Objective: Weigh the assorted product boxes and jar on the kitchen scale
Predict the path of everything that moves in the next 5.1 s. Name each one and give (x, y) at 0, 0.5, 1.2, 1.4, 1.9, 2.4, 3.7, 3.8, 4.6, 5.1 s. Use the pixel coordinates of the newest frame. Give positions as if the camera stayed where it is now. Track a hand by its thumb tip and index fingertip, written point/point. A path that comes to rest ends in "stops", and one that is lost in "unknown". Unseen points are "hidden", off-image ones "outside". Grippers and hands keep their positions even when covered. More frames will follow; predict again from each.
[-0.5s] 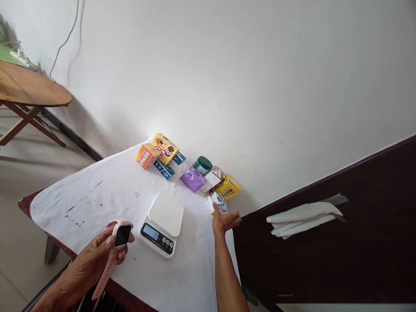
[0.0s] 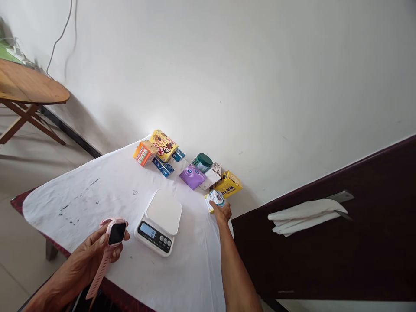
white and blue soap box: (216, 199) (201, 206) (178, 203) (170, 211) (168, 210) (163, 176) (153, 170) stops
white and yellow soap box: (209, 205) (209, 205) (209, 205) (209, 205) (209, 205) hidden (198, 212) (196, 209) (169, 213) (172, 198)
right hand: (211, 201)/(221, 200) (199, 207)/(209, 206) (179, 210)/(188, 200) (170, 215)/(177, 204) (169, 217)/(174, 200) (164, 182)/(167, 173) (196, 213)/(202, 208) (194, 212)/(199, 204) (181, 215)/(187, 200) (170, 203)/(177, 192)

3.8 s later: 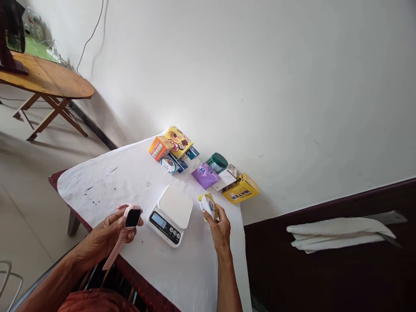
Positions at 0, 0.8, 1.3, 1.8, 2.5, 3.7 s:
white and yellow soap box: (208, 206) (180, 206) (184, 193) (172, 161) stops
purple tissue pack: (205, 176) (205, 176) (205, 176) (205, 176) (205, 174) (187, 204)
right hand: (206, 209)/(212, 203) (193, 209)/(200, 196) (182, 197)/(189, 188) (172, 164)/(180, 159) (204, 177)/(214, 172) (193, 214)/(206, 195)

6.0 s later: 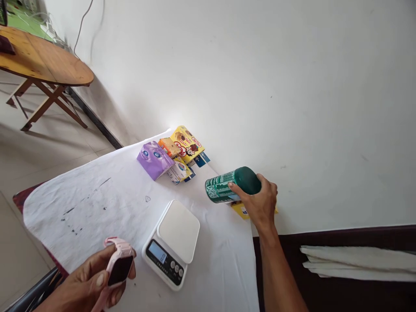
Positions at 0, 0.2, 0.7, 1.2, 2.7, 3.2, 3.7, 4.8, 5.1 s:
pink smartwatch: (120, 268) (118, 271) (112, 276) (112, 277) (116, 272) (117, 272) (117, 272) (111, 278) (118, 266)
green lidded jar: (231, 185) (221, 215) (203, 226) (200, 224) (139, 160) stops
white Super Meal box: (239, 195) (239, 195) (239, 195) (239, 195) (233, 186) (233, 186) hidden (200, 230) (201, 232)
left hand: (109, 267)/(126, 256) (104, 272)/(128, 257) (98, 283)/(120, 270) (99, 280)/(122, 266) (104, 271)/(126, 257) unknown
right hand: (229, 183)/(253, 173) (218, 218)/(245, 191) (202, 238)/(233, 200) (197, 229)/(224, 198) (228, 179)/(246, 177) (233, 181)/(249, 189) unknown

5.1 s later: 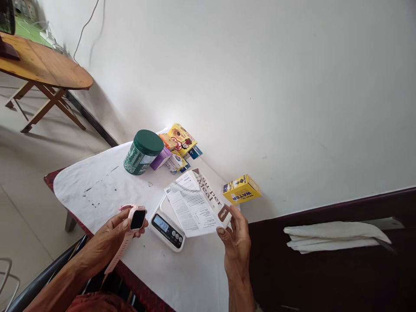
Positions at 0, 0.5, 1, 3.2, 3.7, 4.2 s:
pink smartwatch: (136, 219) (159, 194) (183, 198) hidden (157, 239) (151, 242)
white Super Meal box: (197, 204) (203, 205) (229, 186) (153, 171) stops
yellow WATER carton: (242, 190) (242, 190) (242, 190) (243, 187) (235, 211) (221, 216)
left hand: (130, 217)/(143, 213) (159, 191)/(162, 193) (185, 197)/(186, 199) unknown
right hand: (217, 222)/(230, 205) (217, 205)/(227, 197) (246, 190)/(259, 184) (238, 186)/(254, 195) (236, 220)/(250, 214) (220, 228)/(240, 215)

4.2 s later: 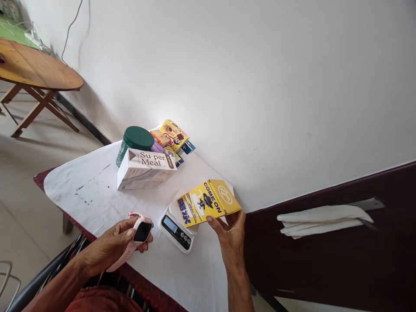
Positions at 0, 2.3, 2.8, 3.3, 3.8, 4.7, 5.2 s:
pink smartwatch: (142, 231) (160, 308) (160, 311) (134, 277) (135, 230) hidden hidden
yellow WATER carton: (208, 204) (144, 199) (145, 199) (211, 202) (206, 202) (208, 162) (208, 157)
left hand: (135, 231)/(149, 226) outside (142, 309)/(165, 295) (114, 287)/(149, 269) (127, 230)/(145, 225) unknown
right hand: (209, 216)/(229, 203) (140, 222)/(172, 187) (133, 218)/(164, 188) (200, 211)/(227, 204) (199, 214)/(224, 200) (203, 162)/(216, 167) (200, 154)/(213, 158)

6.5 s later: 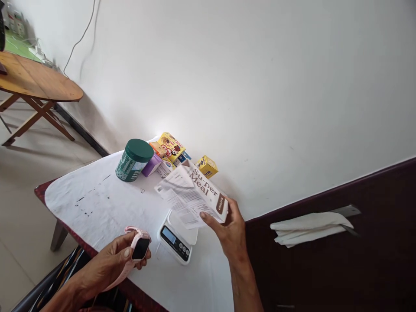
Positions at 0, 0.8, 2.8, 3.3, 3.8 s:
green lidded jar: (135, 159) (135, 159) (135, 159) (134, 161) (198, 198)
white Super Meal box: (192, 196) (202, 213) (209, 173) stops
right hand: (200, 212)/(213, 196) (210, 239)/(218, 221) (158, 162)/(170, 153) (127, 157)/(151, 143) (196, 195)/(220, 182)

